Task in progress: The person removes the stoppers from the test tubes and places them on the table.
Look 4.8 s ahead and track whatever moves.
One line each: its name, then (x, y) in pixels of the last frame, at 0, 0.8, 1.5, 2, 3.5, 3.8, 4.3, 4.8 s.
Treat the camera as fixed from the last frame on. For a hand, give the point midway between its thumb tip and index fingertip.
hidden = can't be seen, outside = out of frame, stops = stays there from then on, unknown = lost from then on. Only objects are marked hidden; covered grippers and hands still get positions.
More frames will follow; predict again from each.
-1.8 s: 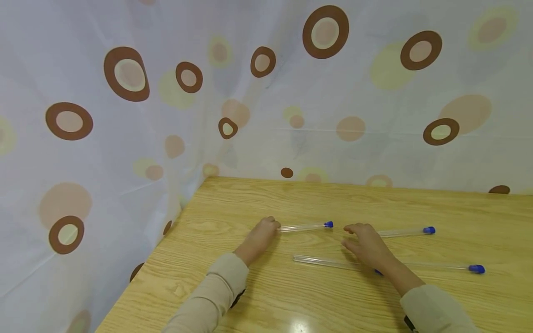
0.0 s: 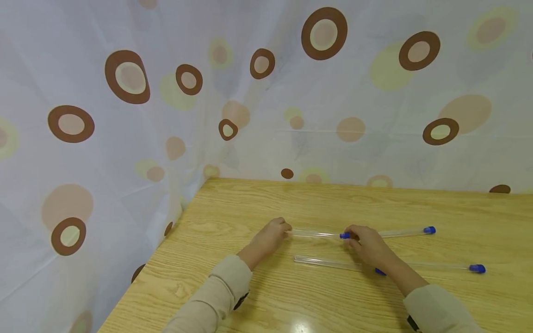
clear test tube: (313, 234) (317, 234) (319, 238) (322, 241) (326, 254) (326, 259) (330, 263) (332, 267)
blue stopper: (346, 236) (351, 235) (353, 239) (357, 244) (364, 259) (366, 263) (370, 268) (374, 273)
left hand: (296, 231) (300, 232) (302, 236) (304, 238) (306, 249) (306, 253) (308, 256) (310, 260)
right hand: (348, 237) (352, 236) (354, 240) (357, 245) (364, 259) (366, 263) (369, 266) (373, 271)

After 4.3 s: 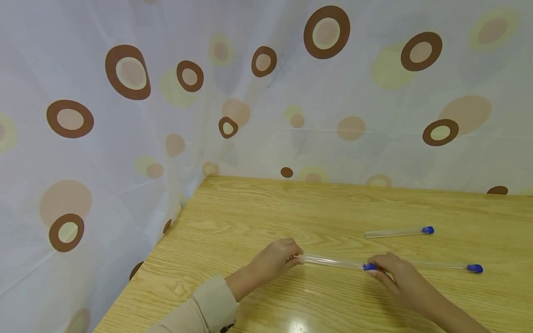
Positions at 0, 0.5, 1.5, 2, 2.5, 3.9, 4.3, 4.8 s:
clear test tube: (330, 262) (332, 266) (333, 267) (332, 265) (332, 266) (335, 270) stops
blue stopper: (370, 267) (374, 272) (374, 272) (375, 271) (375, 271) (378, 277) (375, 281) (380, 275)
right hand: (369, 266) (373, 271) (373, 270) (375, 271) (373, 268) (380, 279) (386, 283) (377, 274)

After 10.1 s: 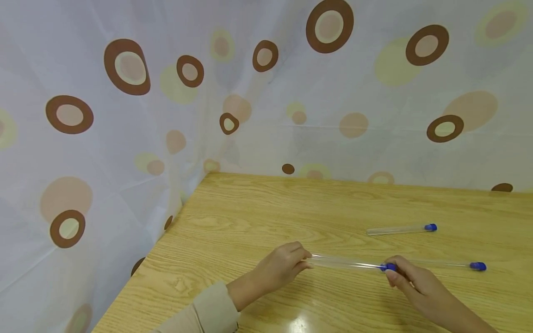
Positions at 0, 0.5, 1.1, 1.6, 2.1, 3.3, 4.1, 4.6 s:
clear test tube: (341, 264) (339, 268) (339, 270) (336, 275) (333, 276) (330, 280) stops
blue stopper: (388, 267) (387, 273) (387, 277) (388, 283) (390, 288) (387, 291) stops
left hand: (316, 259) (315, 261) (316, 263) (316, 266) (312, 268) (310, 273) stops
right hand: (389, 269) (385, 268) (386, 274) (388, 283) (389, 288) (387, 291) (385, 288) (384, 287)

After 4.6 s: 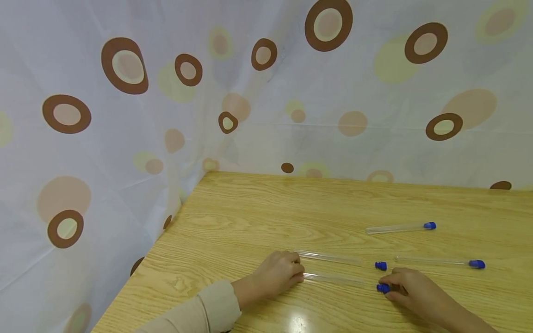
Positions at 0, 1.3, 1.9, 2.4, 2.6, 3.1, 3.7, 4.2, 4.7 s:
left hand: (307, 272) (308, 273) (307, 273) (308, 273) (309, 272) (314, 268) (325, 262) (335, 257) (344, 255)
right hand: (383, 286) (385, 286) (385, 286) (386, 285) (389, 284) (396, 284) (409, 283) (423, 282) (433, 280)

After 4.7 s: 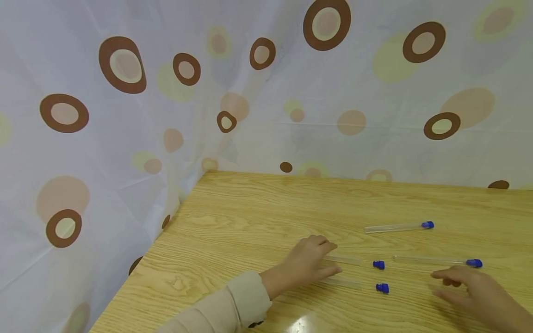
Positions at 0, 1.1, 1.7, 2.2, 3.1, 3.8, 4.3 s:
left hand: (342, 254) (370, 252) (388, 251) (402, 255) (404, 260) stops
right hand: (430, 279) (453, 272) (459, 265) unknown

